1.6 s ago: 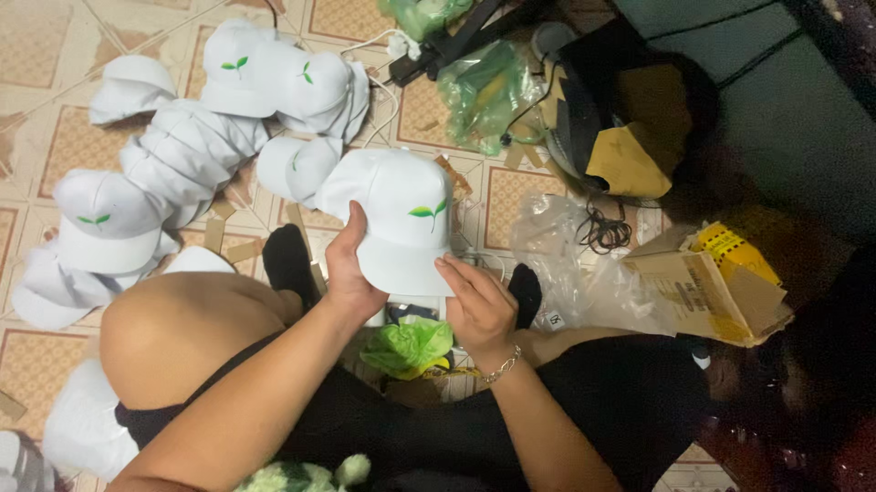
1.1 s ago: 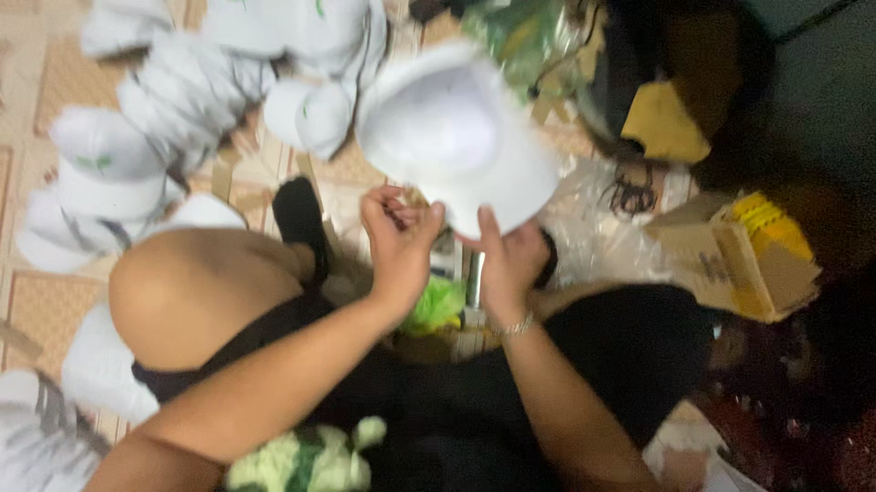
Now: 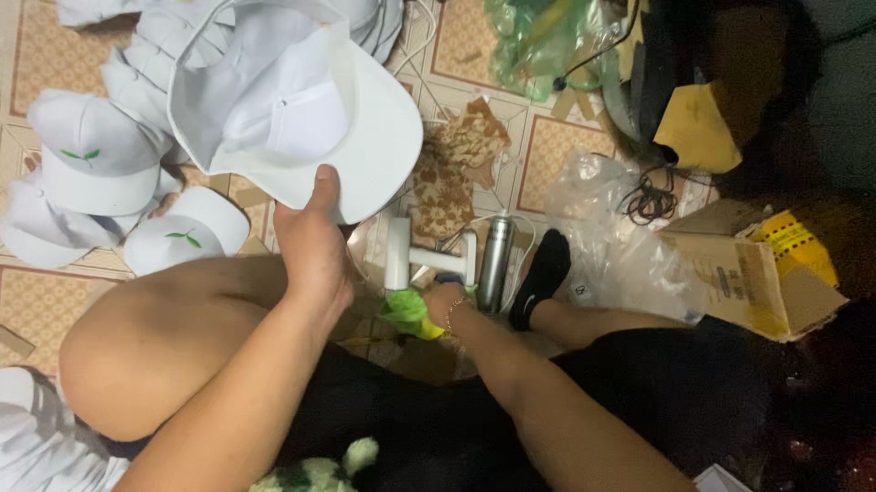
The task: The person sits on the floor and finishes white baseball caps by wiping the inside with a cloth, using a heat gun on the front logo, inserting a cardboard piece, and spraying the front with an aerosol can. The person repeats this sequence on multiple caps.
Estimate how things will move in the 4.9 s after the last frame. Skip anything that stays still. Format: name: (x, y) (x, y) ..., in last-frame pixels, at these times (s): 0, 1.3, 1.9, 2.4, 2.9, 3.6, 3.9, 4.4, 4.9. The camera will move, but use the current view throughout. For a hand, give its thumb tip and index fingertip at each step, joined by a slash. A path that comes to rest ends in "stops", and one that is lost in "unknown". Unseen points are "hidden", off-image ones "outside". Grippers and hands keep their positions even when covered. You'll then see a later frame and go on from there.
white baseball cap with sprout logo: (294, 102) (313, 28) (494, 190) (616, 147) (441, 472) (460, 438) (384, 468) outside outside
lime green patterned cloth: (405, 310) (547, 256) outside outside outside outside outside hidden outside
yellow and navy cloth: (430, 329) (474, 264) outside outside outside stops
watermelon-striped plush toy: (312, 476) (312, 476) (312, 476) (340, 427) (461, 276) (461, 235) (430, 196) (437, 251) (455, 256)
left hand: (327, 168)/(324, 151) (348, 126)/(330, 87) (416, 241)/(418, 185) (465, 296)/(459, 227) (421, 480)/(428, 446) (430, 460)/(428, 420) outside/(319, 443) outside outside
right hand: (436, 306)/(428, 286) (524, 246)/(519, 211) outside outside (509, 485)/(557, 434) (488, 394)/(481, 405) outside/(581, 455) outside outside

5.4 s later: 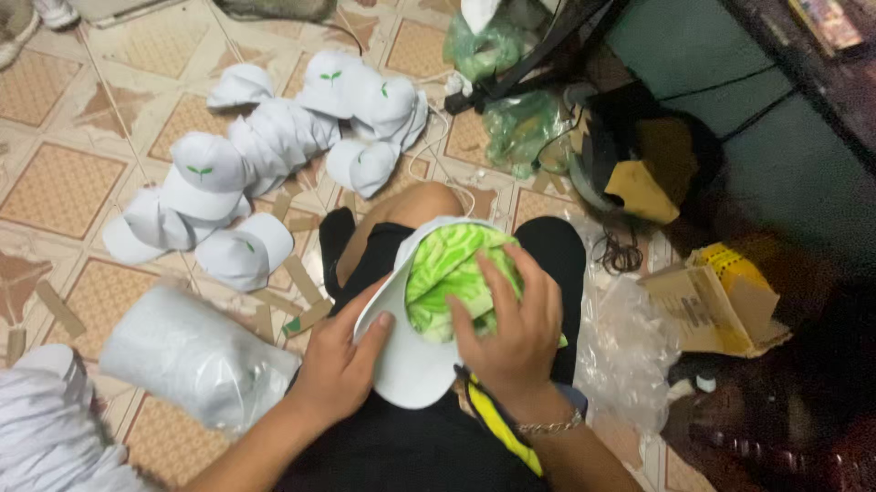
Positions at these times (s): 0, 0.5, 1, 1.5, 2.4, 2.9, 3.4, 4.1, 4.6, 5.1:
white baseball cap with sprout logo: (411, 321) (429, 329) (433, 316) (444, 315) (436, 328) (429, 319) (434, 319) (437, 315) (426, 309) (438, 306)
lime green patterned cloth: (458, 277) (495, 316) (494, 309) (454, 285) hidden hidden hidden hidden hidden hidden
yellow and navy cloth: (500, 421) (500, 421) (500, 421) (500, 421) (472, 305) (476, 302) (476, 306) (466, 308) (453, 282) (459, 262)
watermelon-striped plush toy: (483, 255) (494, 261) (501, 255) (504, 261) (509, 251) (499, 265) (501, 262) (512, 282) (504, 280) (504, 278)
left hand: (388, 317)/(393, 277) (409, 325)/(408, 284) (434, 351)/(422, 296) (442, 364)/(441, 302) (428, 348)/(431, 284) (417, 354)/(423, 273) (435, 348)/(433, 296) (427, 365)/(433, 284) (409, 351)/(422, 290) (425, 309)/(433, 269)
right hand: (462, 297)/(478, 273) (442, 309)/(427, 304) (518, 334)/(521, 318) (458, 326)/(452, 320) (480, 314)/(509, 279) (443, 324)/(439, 310) (495, 343)/(503, 305) (460, 359)/(454, 335) (433, 331)/(428, 326) (432, 306)/(437, 305)

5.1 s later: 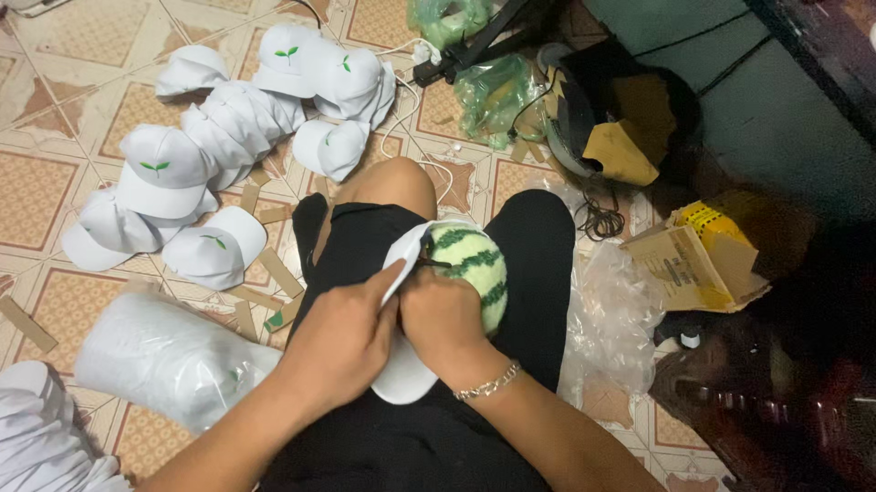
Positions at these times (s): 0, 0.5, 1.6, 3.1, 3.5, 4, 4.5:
white baseball cap with sprout logo: (408, 301) (399, 312) (453, 290) (394, 282) (387, 284) (410, 272) (410, 275)
yellow and navy cloth: (427, 253) (419, 272) hidden (413, 281) (453, 250) stops
watermelon-striped plush toy: (472, 267) (472, 263) hidden (442, 319) (474, 289) (471, 289) (479, 287)
brown and cream patterned cloth: hidden hidden hidden (593, 382) (421, 308) (427, 283) (435, 293)
left hand: (394, 305)/(400, 263) (387, 325)/(402, 265) (464, 391)/(460, 291) (373, 340)/(376, 269) (373, 342)/(382, 272) (382, 339)/(384, 264) (397, 341)/(400, 265)
right hand: (408, 299)/(414, 297) (418, 326)/(415, 296) (452, 317)/(461, 289) (458, 304)/(457, 287) (420, 334)/(423, 317) (402, 333)/(408, 332) (409, 343)/(410, 334)

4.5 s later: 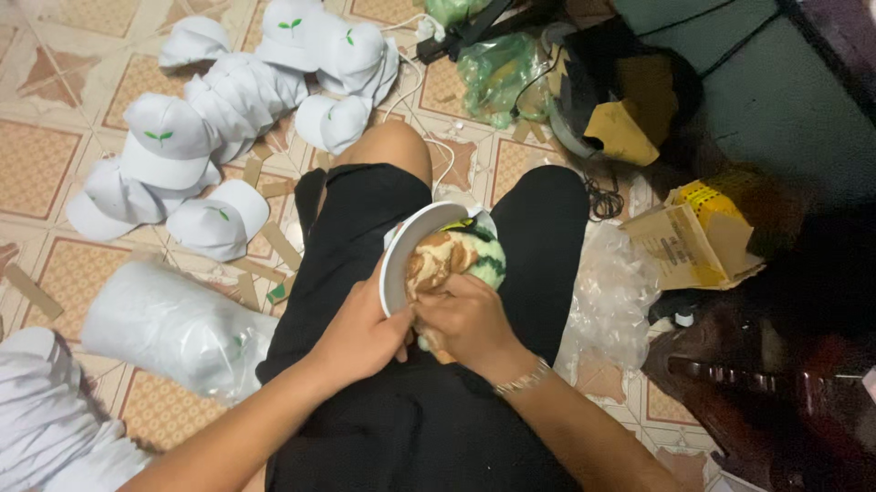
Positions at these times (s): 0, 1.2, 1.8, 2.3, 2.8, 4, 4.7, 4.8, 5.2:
white baseball cap with sprout logo: (418, 246) (425, 236) (443, 244) (467, 306) (460, 281) (404, 58) (418, 55) (429, 74) (448, 142)
watermelon-striped plush toy: (486, 260) (483, 244) (501, 248) hidden hidden hidden (363, 3) (379, 21) (416, 108)
brown and cream patterned cloth: (441, 267) (432, 334) (457, 303) hidden hidden hidden (351, 30) (367, 45) (381, 84)
white handheld steamer / heat gun: hidden hidden hidden hidden hidden (418, 263) (545, 178) (579, 190) (541, 195)
left hand: (404, 311)/(408, 237) (409, 255)/(419, 231) (442, 319)/(448, 229) (423, 340)/(441, 288) (426, 264)/(406, 202) (383, 103)/(385, 80) (402, 90)/(393, 69) (414, 100)/(408, 81) (426, 146)/(430, 139)
right hand: (414, 315)/(415, 306) (423, 279)/(425, 247) (453, 275)/(468, 273) (490, 293)/(524, 251) (480, 269)/(543, 229) (412, 272)/(409, 257) (514, 198)/(514, 206) (539, 198)/(534, 221) (511, 211)/(511, 229)

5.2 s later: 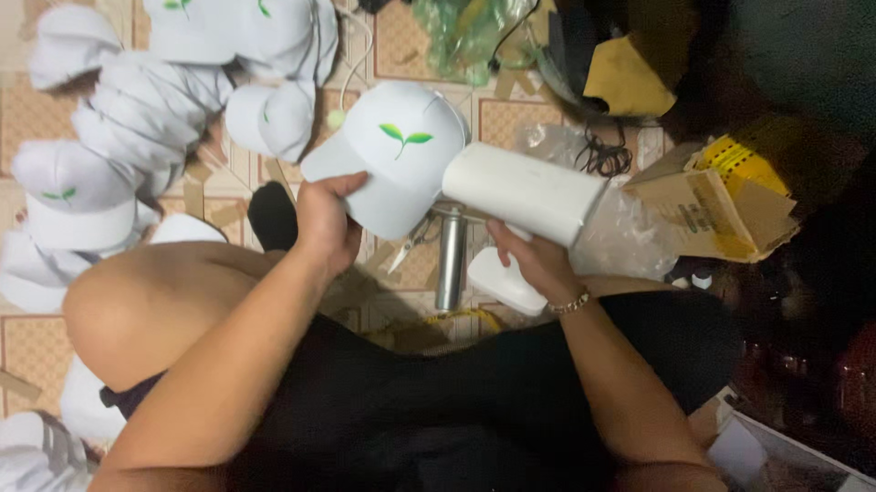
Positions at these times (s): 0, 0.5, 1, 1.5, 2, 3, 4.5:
white baseball cap with sprout logo: (390, 157) (380, 160) (377, 163) (379, 146) (388, 149) (415, 146) (415, 161)
watermelon-striped plush toy: (335, 119) (324, 125) (324, 132) (327, 122) (330, 125) (389, 82) (404, 94)
brown and cream patterned cloth: (271, 107) (312, 146) (310, 150) (317, 147) (323, 145) (367, 105) (377, 114)
white handheld steamer / heat gun: (523, 198) (487, 204) (507, 175) (513, 161) (484, 198) (527, 158) (522, 167)
left hand: (362, 174)/(366, 154) (363, 183)/(359, 160) (357, 184)/(362, 168) (358, 179)/(366, 162) (376, 190)/(378, 171) (397, 208)/(404, 187) (395, 221)/(402, 187)
right hand: (487, 226)/(491, 244) (465, 219)/(470, 222) (486, 216)/(492, 212) (481, 200)/(481, 194) (468, 219)/(473, 219) (496, 203)/(498, 197) (501, 209)/(492, 199)

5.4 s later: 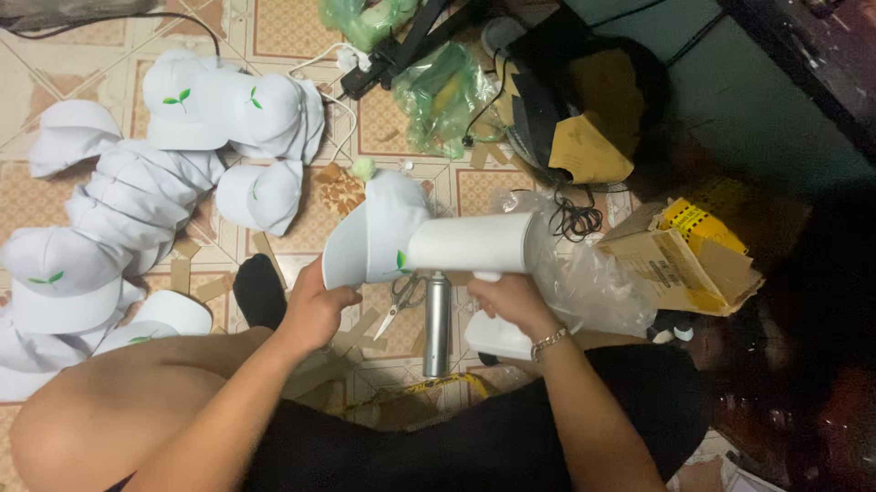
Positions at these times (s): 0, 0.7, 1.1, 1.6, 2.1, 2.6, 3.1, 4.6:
white baseball cap with sprout logo: (376, 230) (381, 239) (383, 244) (382, 233) (376, 230) (380, 233) (366, 231) (371, 212)
watermelon-striped plush toy: (364, 168) (371, 179) (375, 186) (364, 173) (364, 168) (347, 168) hidden hidden
brown and cream patterned cloth: (338, 190) (348, 197) (350, 204) (344, 193) (337, 187) hidden hidden hidden
white handheld steamer / heat gun: (476, 247) (466, 260) (473, 252) (488, 233) (481, 248) (528, 216) (490, 254) (494, 262)
left hand: (351, 296)/(362, 264) (359, 303)/(368, 270) (360, 307)/(373, 263) (354, 303)/(362, 269) (346, 299)/(356, 268) (337, 269)/(340, 243) (313, 268)/(337, 240) (301, 269)/(333, 236)
right hand: (472, 282)/(475, 285) (467, 282)/(467, 277) (467, 282)/(476, 289) (474, 277)/(466, 272) (476, 280)/(472, 269) (502, 256)/(499, 243) (480, 278)/(483, 288) (480, 279)/(483, 290)

